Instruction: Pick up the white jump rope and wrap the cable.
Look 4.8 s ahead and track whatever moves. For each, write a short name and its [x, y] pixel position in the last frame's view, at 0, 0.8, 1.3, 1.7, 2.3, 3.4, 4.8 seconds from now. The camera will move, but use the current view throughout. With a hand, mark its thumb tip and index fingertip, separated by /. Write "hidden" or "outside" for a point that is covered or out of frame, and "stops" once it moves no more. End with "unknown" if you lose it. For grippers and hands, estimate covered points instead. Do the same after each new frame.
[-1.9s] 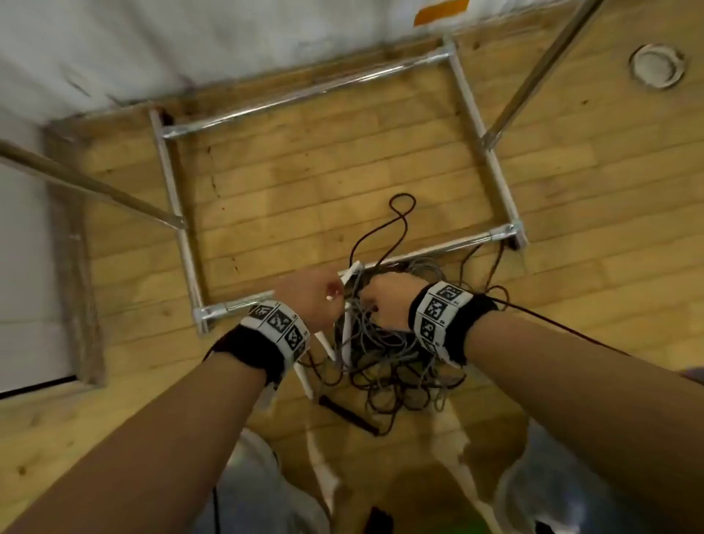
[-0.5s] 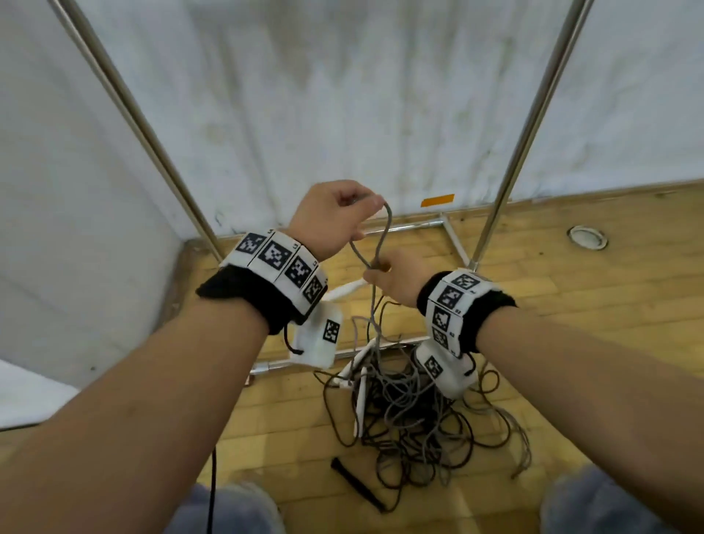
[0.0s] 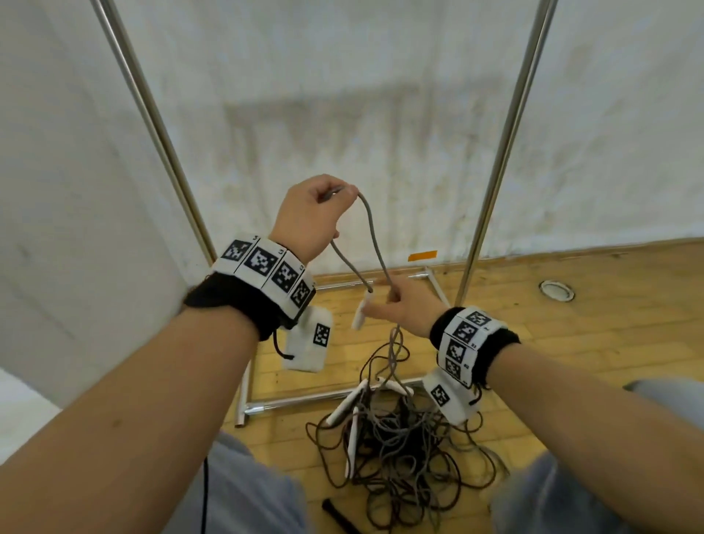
white-handled jump rope with gray cable: [362, 308] [341, 330] [397, 341] [337, 314] [373, 322] [414, 266] [377, 293]
left hand: [352, 186]/[356, 196] [349, 272]/[346, 262] [381, 277]/[381, 285] [364, 260]/[356, 273] [362, 267]/[364, 284] [390, 273]/[395, 277] [387, 307]/[385, 303]
right hand: [359, 304]/[370, 288] [407, 270]/[388, 255] [394, 283]/[383, 273] [412, 260]/[410, 271] [458, 205]/[452, 206] [391, 260]/[395, 276] [388, 258]/[395, 290]

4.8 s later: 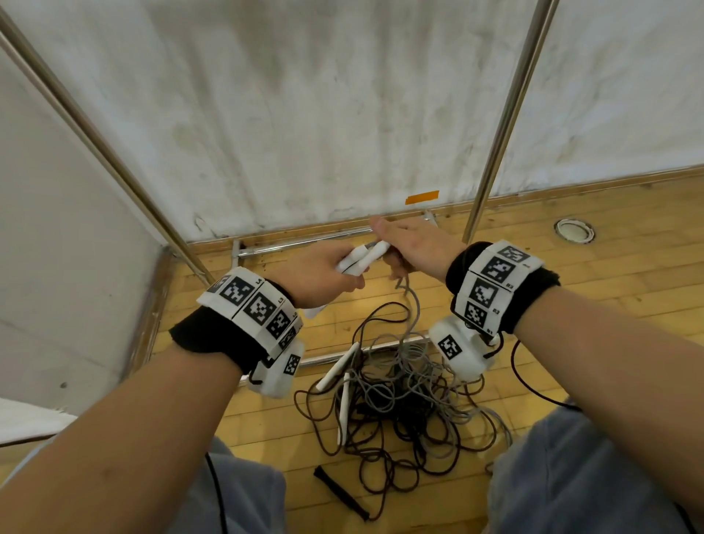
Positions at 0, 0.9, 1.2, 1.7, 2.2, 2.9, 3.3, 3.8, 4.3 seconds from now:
white-handled jump rope with gray cable: [354, 263] [351, 217] [297, 179] [314, 189] [351, 203] [368, 241] [310, 193] [268, 167] [314, 223]
left hand: [367, 281]/[364, 276] [352, 238]/[346, 256] [318, 194]/[317, 204] [331, 200]/[342, 209] [361, 230]/[359, 251] [377, 278]/[372, 283] [343, 220]/[342, 231] [304, 182]/[304, 194] [329, 236]/[300, 261]
right hand: [366, 217]/[377, 258] [404, 172]/[404, 212] [376, 232]/[372, 253] [345, 242]/[355, 272] [385, 183]/[386, 174] [415, 181]/[396, 187] [357, 243]/[361, 228] [336, 290]/[363, 312] [390, 229]/[404, 250]

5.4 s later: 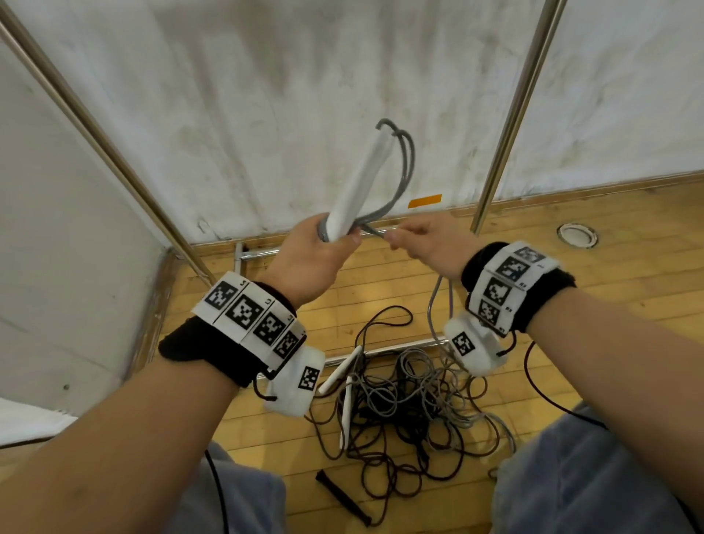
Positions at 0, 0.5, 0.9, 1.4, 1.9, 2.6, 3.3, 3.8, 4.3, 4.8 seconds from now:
white-handled jump rope with gray cable: [352, 198] [327, 204] [349, 227] [349, 249] [400, 281] [353, 207] [340, 212] [362, 254] [377, 270] [399, 270]
left hand: [360, 230]/[359, 237] [339, 240]/[333, 230] [342, 260]/[332, 247] [335, 266]/[320, 257] [374, 295]/[366, 289] [354, 233]/[345, 230] [335, 238]/[322, 230] [347, 273]/[339, 264] [363, 284]/[357, 273] [385, 287]/[381, 287]
right hand: [382, 230]/[390, 250] [357, 258]/[378, 296] [350, 267]/[365, 297] [357, 253]/[395, 277] [400, 213]/[430, 237] [363, 233]/[389, 273] [368, 267]/[369, 287] [340, 281]/[364, 303] [375, 238]/[400, 245] [398, 220]/[415, 248]

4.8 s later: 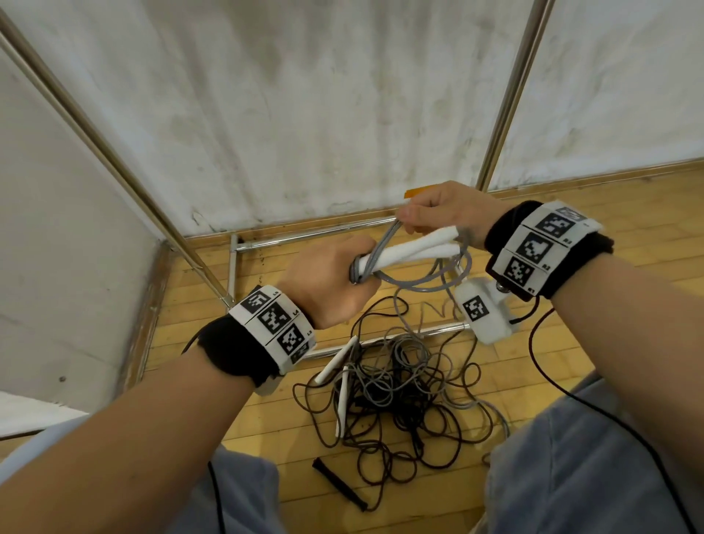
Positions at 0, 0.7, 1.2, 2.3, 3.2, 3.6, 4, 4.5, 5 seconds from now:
white-handled jump rope with gray cable: [391, 258] [338, 191] [322, 168] [345, 243] [384, 255] [382, 207] [338, 194] [337, 180] [332, 228]
left hand: [377, 275]/[372, 275] [347, 219]/[328, 210] [334, 198]/[317, 183] [372, 253]/[347, 243] [369, 267]/[372, 252] [385, 232]/[374, 225] [351, 208]/[340, 200] [343, 194]/[324, 198] [322, 241]/[313, 224]
right hand: [389, 208]/[407, 236] [352, 240]/[352, 255] [363, 232]/[352, 247] [350, 228]/[357, 257] [392, 188]/[415, 216] [382, 216]/[393, 240] [351, 235]/[355, 263] [363, 229]/[363, 242] [343, 247]/[371, 273]

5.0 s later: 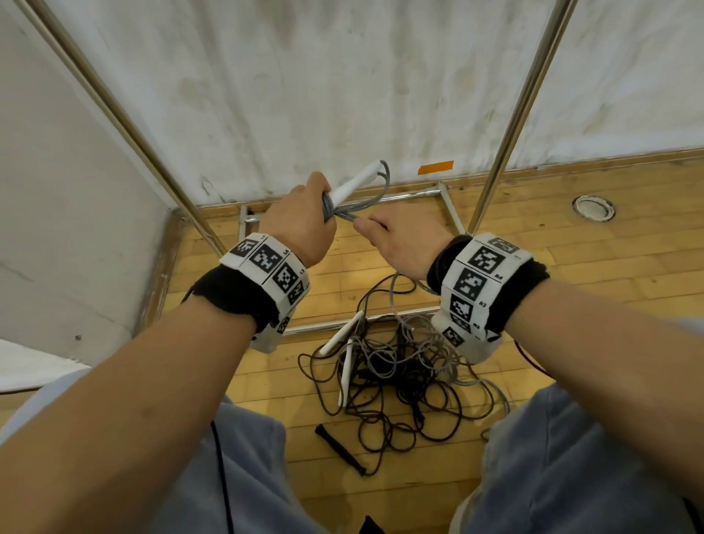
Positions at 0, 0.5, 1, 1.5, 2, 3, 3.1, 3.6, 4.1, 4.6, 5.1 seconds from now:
white-handled jump rope with gray cable: [343, 195] [365, 236] [396, 245] [405, 190] [382, 146] [356, 150] [350, 156] [372, 199] [395, 234] [406, 223] [370, 165]
left hand: [332, 209]/[323, 191] [375, 244]/[361, 235] [390, 257]/[391, 246] [416, 214]/[399, 206] [390, 160]/[373, 143] [363, 163]/[345, 145] [354, 170]/[342, 146] [366, 214]/[357, 199] [396, 242]/[376, 233] [405, 237]/[402, 228] [379, 173]/[370, 174]
right hand: [353, 215]/[381, 242] [373, 215]/[384, 237] [401, 198]/[428, 221] [411, 201]/[416, 218] [393, 161]/[395, 213] [373, 199]/[369, 229] [377, 194]/[377, 218] [371, 212]/[380, 244] [404, 174]/[413, 199] [410, 185]/[423, 215] [378, 186]/[385, 239]

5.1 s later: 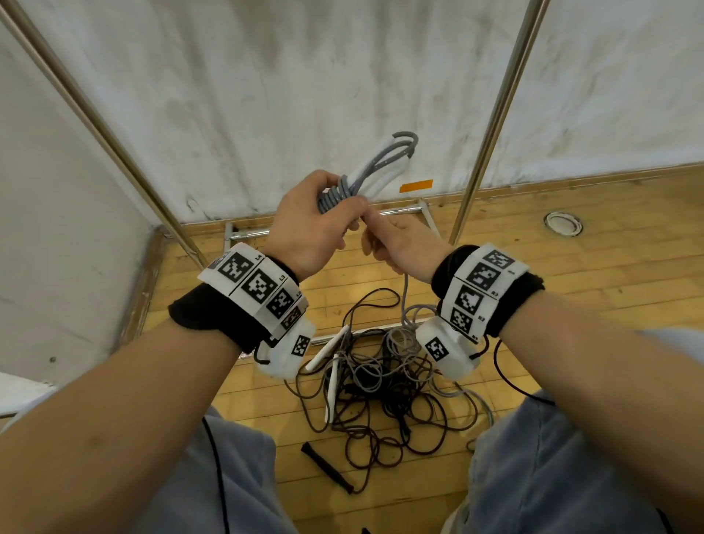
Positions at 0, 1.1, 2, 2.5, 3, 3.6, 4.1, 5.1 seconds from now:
white-handled jump rope with gray cable: [352, 185] [337, 204] [373, 255] [387, 253] [347, 179] [325, 189] [341, 225] [351, 180]
left hand: [360, 193]/[352, 194] [337, 215]/[329, 193] [378, 262]/[363, 256] [388, 261]/[381, 260] [359, 184]/[349, 200] [334, 195]/[319, 184] [340, 235]/[330, 224] [369, 184]/[358, 186]
right hand: [360, 205]/[367, 254] [356, 222]/[365, 254] [373, 214]/[396, 239] [386, 209]/[420, 235] [367, 212]/[374, 243] [373, 224]/[374, 243] [369, 243]/[390, 260] [382, 207]/[385, 238]

